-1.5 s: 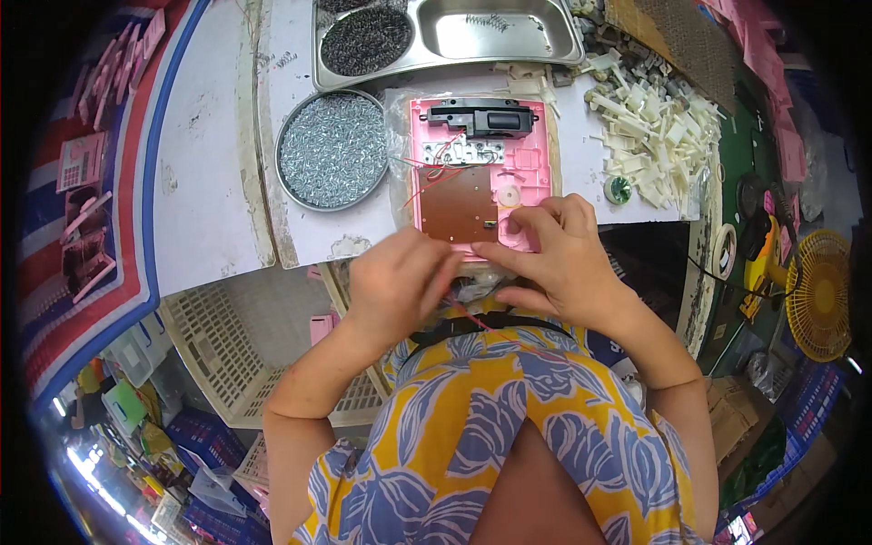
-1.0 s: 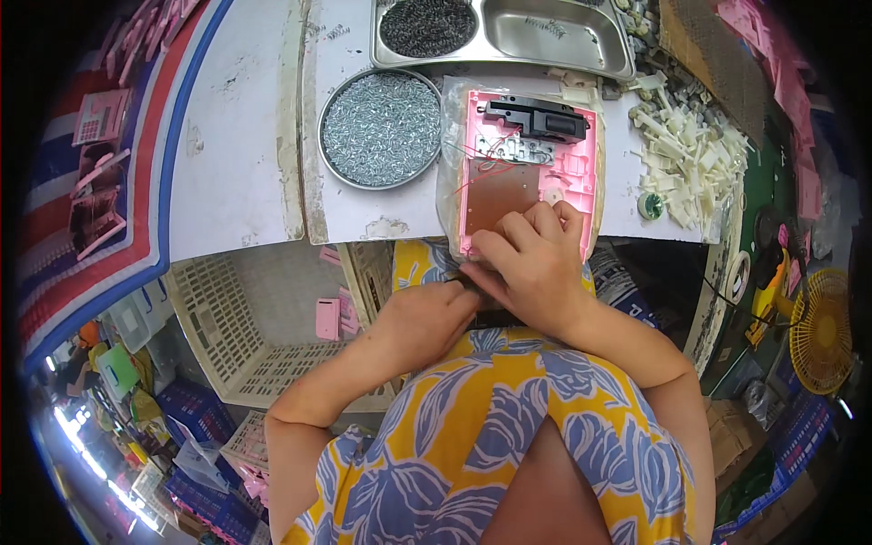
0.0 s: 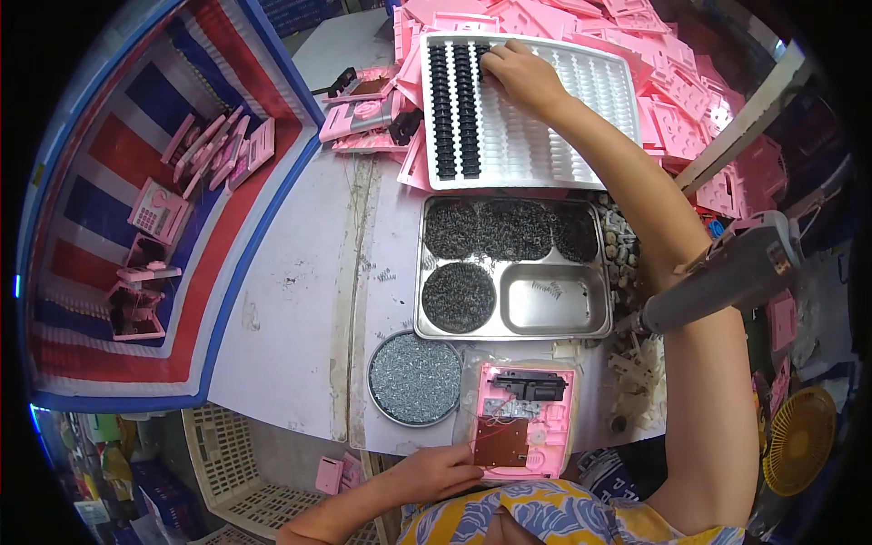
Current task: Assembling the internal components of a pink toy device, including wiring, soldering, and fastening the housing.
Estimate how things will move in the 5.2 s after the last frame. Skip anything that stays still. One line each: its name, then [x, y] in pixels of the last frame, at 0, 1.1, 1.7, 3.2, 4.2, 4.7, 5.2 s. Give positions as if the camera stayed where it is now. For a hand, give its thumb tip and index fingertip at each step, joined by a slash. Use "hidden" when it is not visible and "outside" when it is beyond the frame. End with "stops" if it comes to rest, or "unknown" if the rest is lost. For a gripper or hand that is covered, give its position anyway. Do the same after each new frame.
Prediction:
white plastic latch: hidden hidden hidden [597, 455] [567, 428] [549, 428] [551, 429]
left hand: [475, 485]/[480, 474] [479, 476]/[484, 467] [469, 479]/[481, 467] [548, 446]/[555, 438] [514, 456]/[520, 442] [513, 455]/[525, 442] [515, 453]/[540, 431]
right hand: [489, 74]/[487, 68] [545, 453]/[551, 447] [616, 396]/[618, 388] [590, 465]/[598, 442] [575, 436]/[576, 418] [559, 434]/[559, 420] [613, 371]/[618, 355]

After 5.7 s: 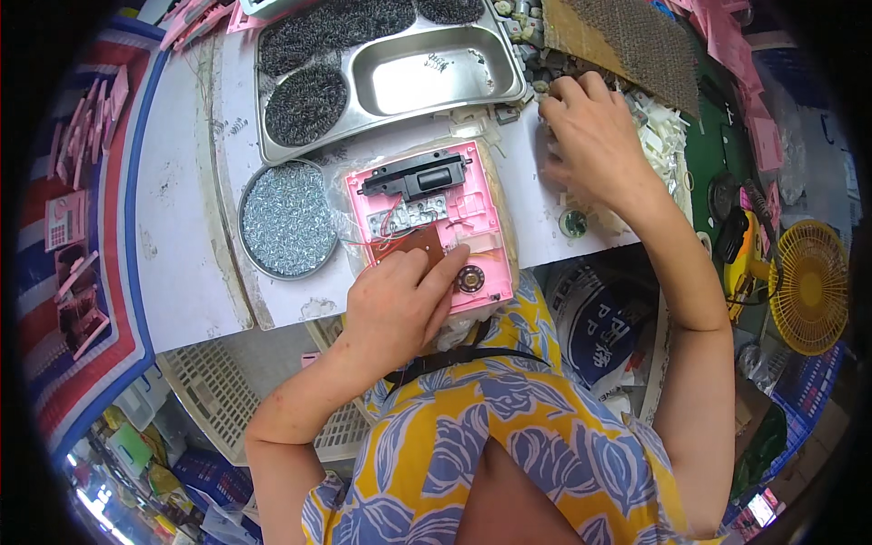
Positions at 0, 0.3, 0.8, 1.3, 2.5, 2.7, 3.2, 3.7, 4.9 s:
small gray motor: hidden hidden [485, 186] [537, 271] [591, 217] [570, 219] [576, 253] [511, 275] [503, 222]
left hand: [444, 289]/[466, 250] [446, 288]/[467, 248] [490, 202]/[489, 190] [524, 274]/[518, 292] [588, 81]/[602, 68] [482, 254]/[491, 236] [493, 301]/[489, 260] [495, 300]/[483, 249] [423, 237]/[409, 203]
right hand: [557, 147]/[555, 117] [556, 138]/[556, 111] [490, 207]/[487, 171] [542, 289]/[555, 277] [593, 235]/[586, 206] [579, 233]/[571, 205] [571, 274]/[565, 230] [513, 297]/[503, 243] [507, 237]/[506, 206]

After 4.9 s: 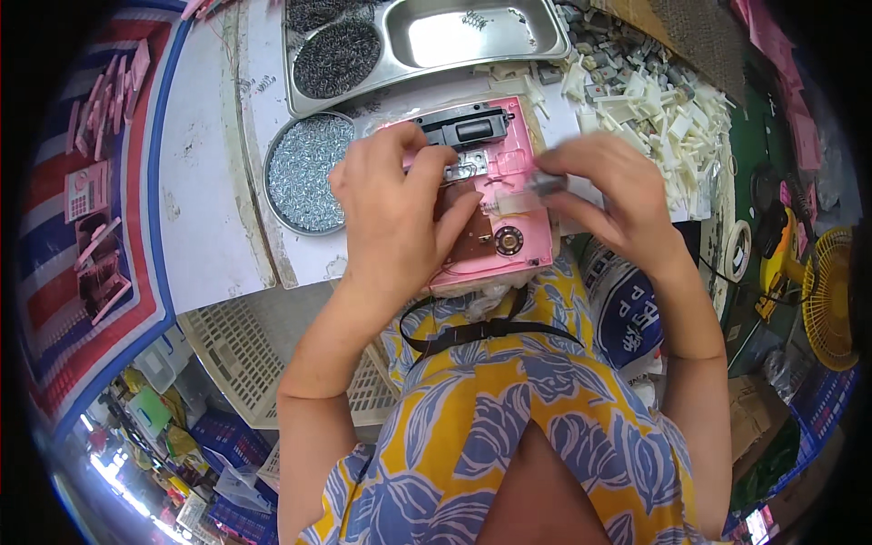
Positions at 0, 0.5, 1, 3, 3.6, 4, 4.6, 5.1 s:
small gray motor: [546, 183] [512, 164] hidden [519, 159] stops
black soldering iron: hidden hidden hidden hidden [553, 124] [656, 203] [618, 242] [605, 246]
left hand: [460, 195]/[446, 158] [432, 216]/[429, 201] [446, 214]/[434, 187] [477, 185]/[474, 178] [493, 191]/[495, 188] [497, 176]/[496, 167] [501, 182]/[499, 167] [504, 182]/[501, 171]
right hand: [550, 200]/[551, 166] [525, 173]/[529, 151] [496, 175]/[502, 166] [811, 308]/[811, 294] [507, 185]/[525, 101] [643, 214]/[649, 183] [611, 245]/[614, 216] [597, 255]/[607, 234]

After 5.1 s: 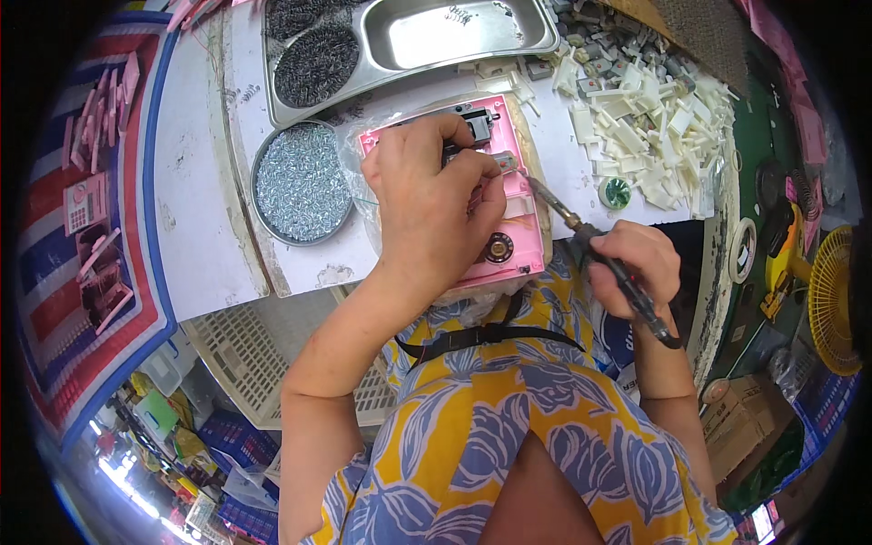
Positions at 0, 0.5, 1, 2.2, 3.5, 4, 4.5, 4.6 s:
black soldering iron: [599, 251] [610, 237] [601, 235] [614, 232] [631, 228] [617, 186] [486, 117] [488, 116]
left hand: [491, 186]/[487, 175] [492, 185]/[485, 173] [497, 179]/[486, 171] [500, 176]/[487, 167] [452, 208]/[428, 185] [447, 178]/[444, 169] stops
right hand: [591, 260]/[601, 238] [601, 253]/[611, 222] [592, 248]/[601, 220] [603, 245]/[614, 223] [618, 240]/[630, 219] [594, 212]/[613, 158] [469, 164]/[450, 79] [471, 168]/[452, 83]

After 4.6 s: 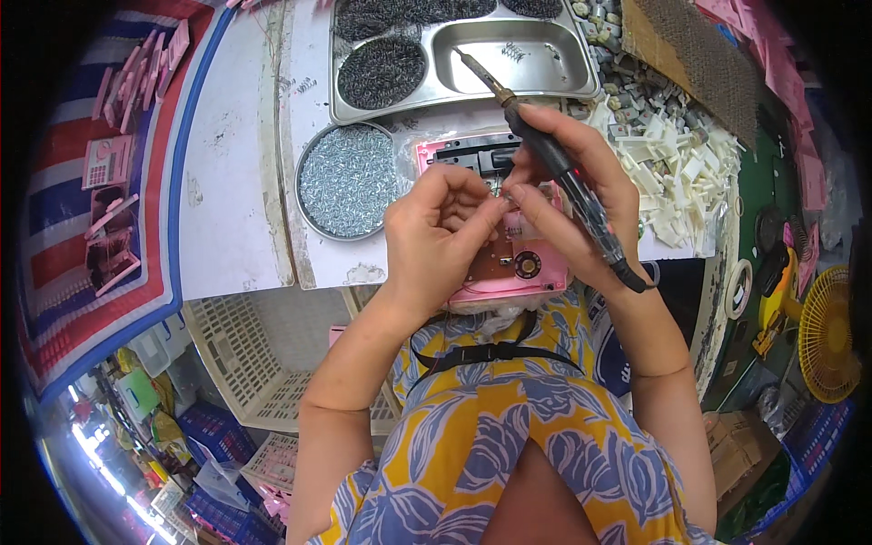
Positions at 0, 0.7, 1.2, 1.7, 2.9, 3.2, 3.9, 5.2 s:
black soldering iron: [542, 147] [619, 142] [639, 238] [601, 242] [595, 238] [594, 236] [607, 241] [597, 240]
left hand: [495, 200]/[490, 186] [499, 191]/[497, 183] [487, 194]/[475, 194] stops
right hand: [520, 189]/[518, 114] [579, 160]/[599, 92] [625, 249]/[635, 212] [580, 246]/[584, 215] [577, 242]/[572, 219] [576, 237]/[570, 214] [586, 247]/[585, 218] [581, 242]/[576, 214]

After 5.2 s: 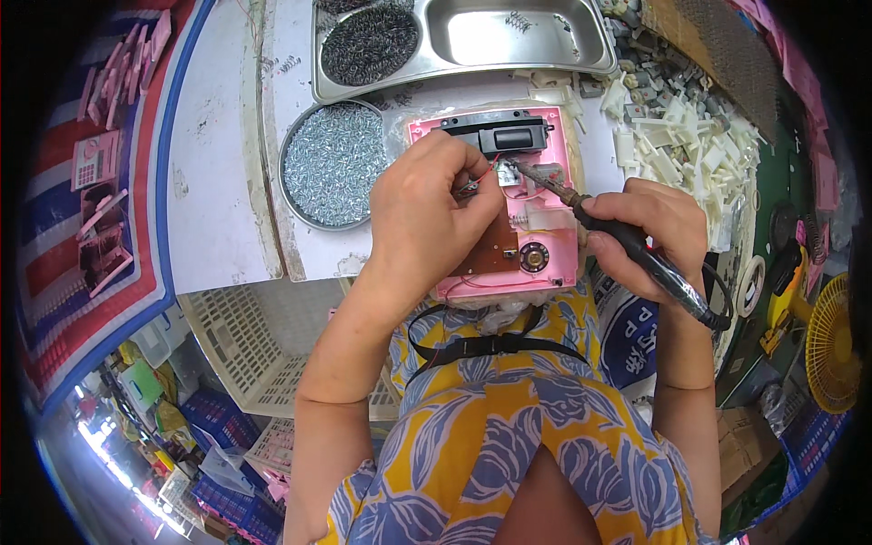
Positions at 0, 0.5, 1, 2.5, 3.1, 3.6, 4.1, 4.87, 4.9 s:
black soldering iron: [613, 233] [610, 228] [608, 225] [694, 255] [574, 187] [583, 187] [625, 241] [636, 310] [636, 309]
left hand: [489, 174]/[475, 174] [486, 173]/[475, 174] [490, 170]/[477, 171] [545, 236]/[545, 222] [523, 230]/[522, 221] [526, 225]/[523, 220] [525, 239]/[524, 229] [527, 247]/[530, 232] [528, 247]/[531, 232]
right hand: [595, 234]/[592, 203] [589, 228]/[586, 201] [588, 226]/[585, 198] [682, 266]/[701, 231] [551, 227]/[550, 177] [562, 221]/[563, 171] [588, 265]/[607, 230] [618, 315]/[622, 292] [617, 314]/[621, 291]

